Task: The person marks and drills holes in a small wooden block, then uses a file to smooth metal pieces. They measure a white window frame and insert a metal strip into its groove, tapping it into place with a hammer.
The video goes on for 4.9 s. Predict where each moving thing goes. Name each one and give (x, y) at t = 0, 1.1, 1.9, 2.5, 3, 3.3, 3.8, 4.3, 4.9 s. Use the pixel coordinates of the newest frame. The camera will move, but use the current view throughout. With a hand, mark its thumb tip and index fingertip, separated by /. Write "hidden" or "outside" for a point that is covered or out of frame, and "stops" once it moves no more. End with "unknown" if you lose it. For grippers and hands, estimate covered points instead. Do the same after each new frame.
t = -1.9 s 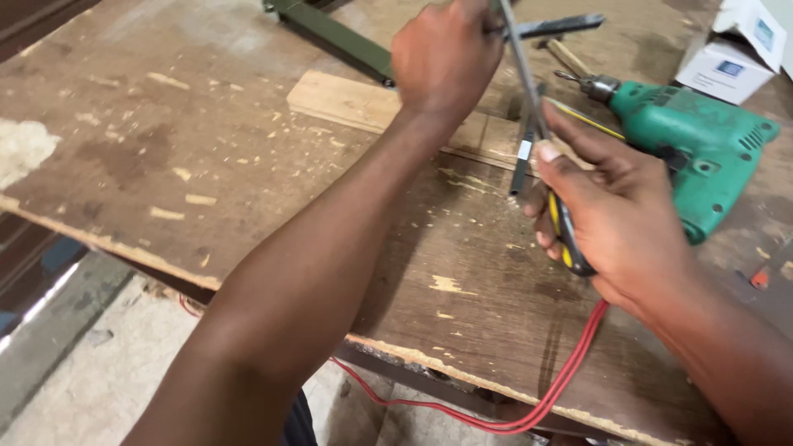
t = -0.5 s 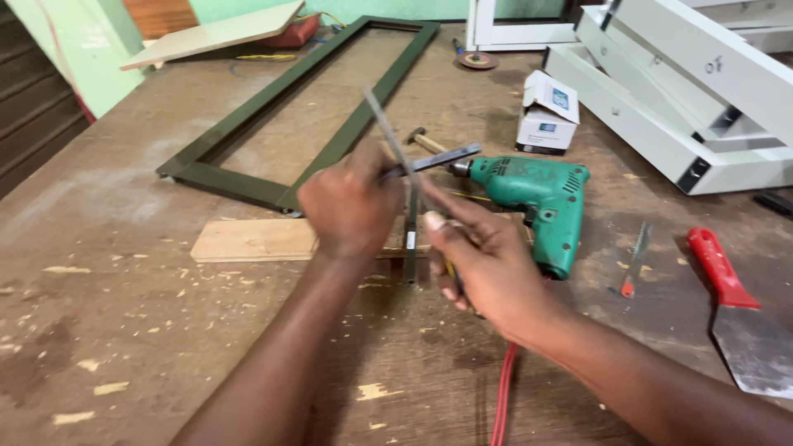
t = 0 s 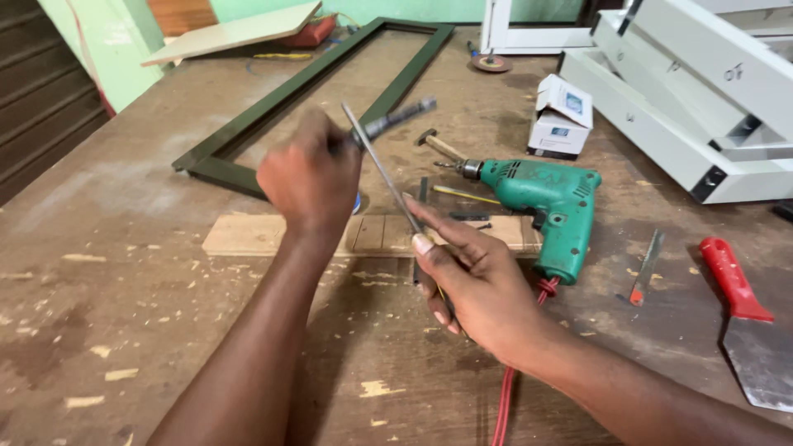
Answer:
flat file with black and yellow handle: (410, 218) (436, 195) (431, 208) (418, 198) (420, 189) (481, 157) (442, 198) (421, 214) (405, 218)
dark notched metal strip: (362, 134) (408, 152) (402, 170) (372, 148) (388, 158) (389, 158) (372, 149) (368, 147) (362, 137)
left hand: (373, 136)/(362, 147) (376, 133)/(374, 132) (388, 170)/(383, 162) (356, 149)/(349, 147) (376, 142)/(367, 150) (374, 147)/(371, 153) (365, 150)/(356, 148) (359, 147)/(349, 146) (357, 137)/(343, 137)
right hand: (427, 243)/(416, 192) (436, 236)/(428, 193) (437, 233)/(427, 194) (439, 247)/(423, 198) (438, 238)/(429, 193) (490, 188)/(477, 164) (452, 227)/(447, 197) (437, 242)/(427, 208) (421, 263)/(410, 205)

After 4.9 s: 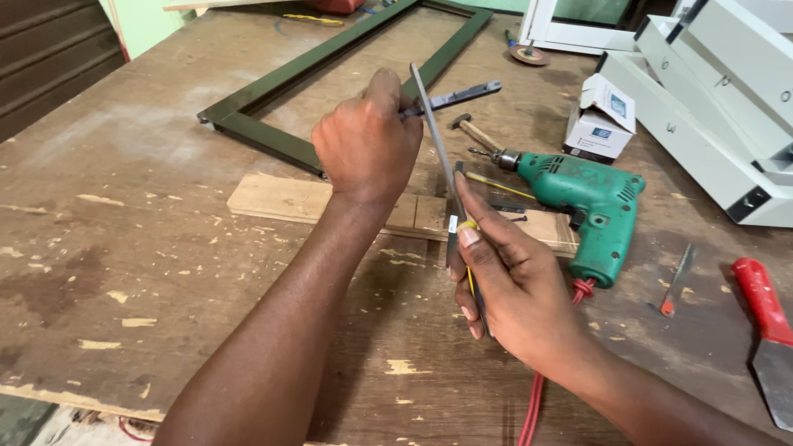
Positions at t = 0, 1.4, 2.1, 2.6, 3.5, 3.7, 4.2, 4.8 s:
flat file with black and yellow handle: (455, 198) (450, 203) (466, 195) (473, 179) (487, 177) (477, 176) (567, 155) (553, 147)
dark notched metal strip: (415, 109) (407, 100) (425, 112) (441, 132) (465, 138) (456, 143) (463, 145) (446, 141)
left hand: (409, 108)/(397, 105) (423, 90)/(411, 103) (409, 99)/(399, 109) (427, 100)/(414, 115) (436, 116)/(428, 126) (439, 115)/(430, 124) (449, 134)/(444, 135) (430, 136)/(425, 136)
right hand: (467, 246)/(460, 185) (466, 240)/(460, 174) (473, 246)/(468, 185) (477, 228)/(471, 169) (478, 234)/(478, 172) (474, 227)/(473, 164) (551, 187)/(571, 121) (547, 185)/(547, 146)

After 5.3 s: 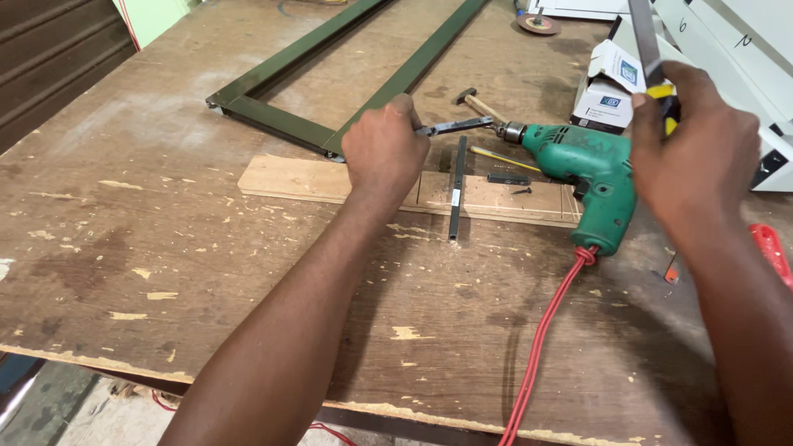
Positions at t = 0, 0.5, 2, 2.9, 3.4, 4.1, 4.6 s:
flat file with black and yellow handle: (653, 74) (645, 100) (501, 138) (513, 124) (513, 131) (489, 141) (502, 124)
dark notched metal strip: (423, 131) (421, 133) (452, 133) (420, 112) (430, 125) (388, 97) (416, 106)
left hand: (411, 133)/(412, 126) (405, 138)/(408, 128) (428, 108)/(428, 116) (403, 108)/(401, 110) (408, 123)/(410, 122) (377, 103)/(378, 103) (394, 104)/(396, 105)
right hand: (631, 107)/(658, 76) (652, 138)/(670, 110) (518, 175)/(512, 155) (527, 170)/(517, 146) (531, 172)/(521, 147) (510, 177)/(505, 163) (526, 172)/(514, 151)

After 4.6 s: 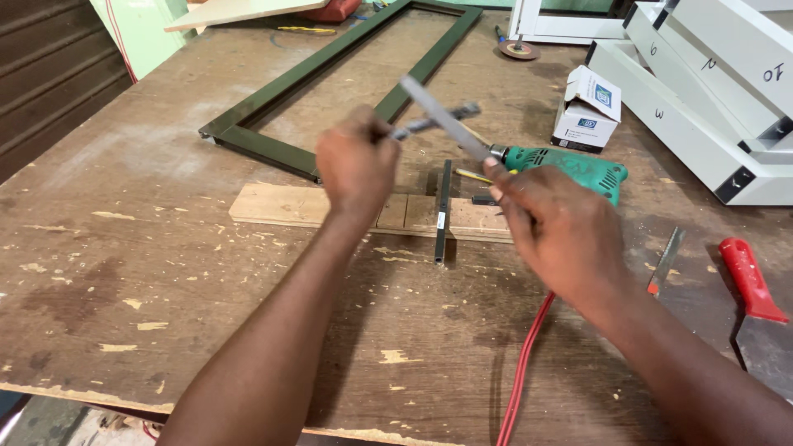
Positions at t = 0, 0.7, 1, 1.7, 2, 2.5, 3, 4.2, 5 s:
flat file with black and yellow handle: (480, 151) (469, 159) (492, 141) (499, 138) (493, 142) (468, 160) (490, 144) (573, 108) (611, 142)
dark notched metal strip: (400, 134) (383, 127) (394, 129) (414, 135) (396, 126) (390, 124) (383, 129) (392, 133) (404, 141)
left hand: (379, 132)/(380, 133) (374, 134)/(374, 132) (379, 135)/(382, 134) (390, 133)/(393, 135) (378, 128)/(381, 130) (378, 132)/(381, 136) (372, 136)/(376, 137) (385, 137)/(381, 134) (396, 136)/(392, 132)
right hand: (504, 195)/(492, 176) (501, 196)/(494, 186) (508, 189)/(501, 172) (509, 186)/(500, 173) (505, 188)/(496, 177) (497, 194)/(485, 174) (515, 186)/(505, 168) (575, 149)/(586, 115) (617, 163)/(636, 142)

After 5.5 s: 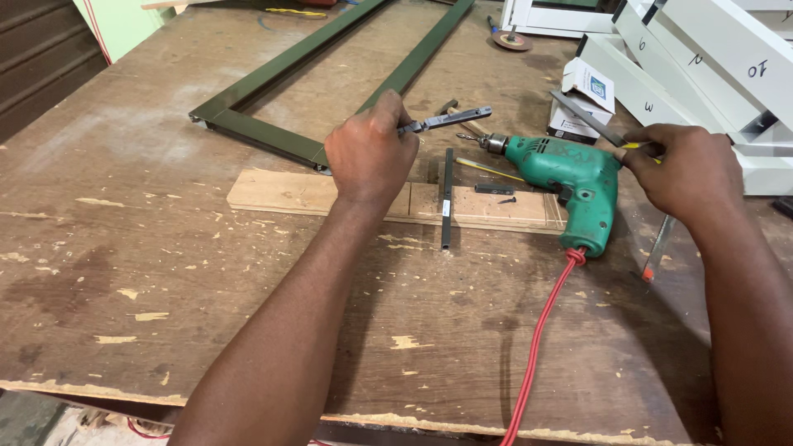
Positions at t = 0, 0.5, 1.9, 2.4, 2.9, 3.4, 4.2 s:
flat file with black and yellow handle: (617, 140) (623, 175) (622, 197) stops
dark notched metal strip: (413, 128) (418, 129) (438, 178) (431, 176) (430, 172) stops
left hand: (403, 124)/(398, 120) (407, 125)/(403, 123) (460, 165)/(467, 153) (461, 174)/(462, 152) (464, 169)/(465, 147) (466, 169)/(464, 145) (456, 165)/(460, 151)
right hand: (628, 159)/(635, 142) (623, 191)/(626, 171) unknown

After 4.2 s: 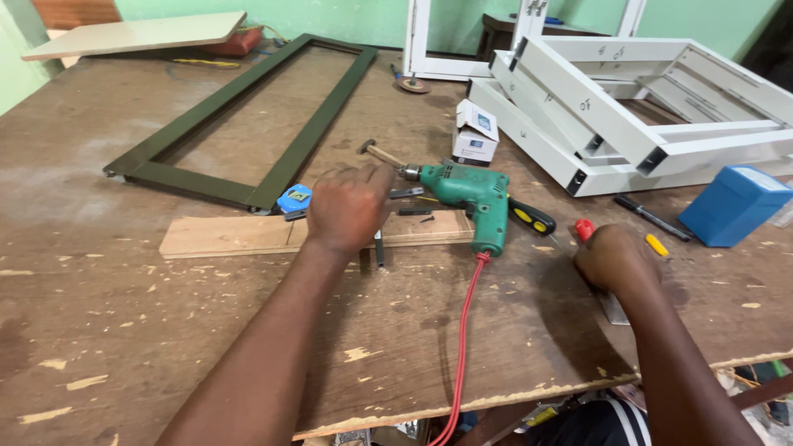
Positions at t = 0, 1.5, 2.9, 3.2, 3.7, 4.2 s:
dark notched metal strip: (354, 204) (319, 191) hidden hidden hidden hidden
left hand: (381, 194)/(382, 182) (341, 165)/(342, 168) unknown
right hand: (584, 258)/(600, 256) (399, 232)/(390, 198) unknown

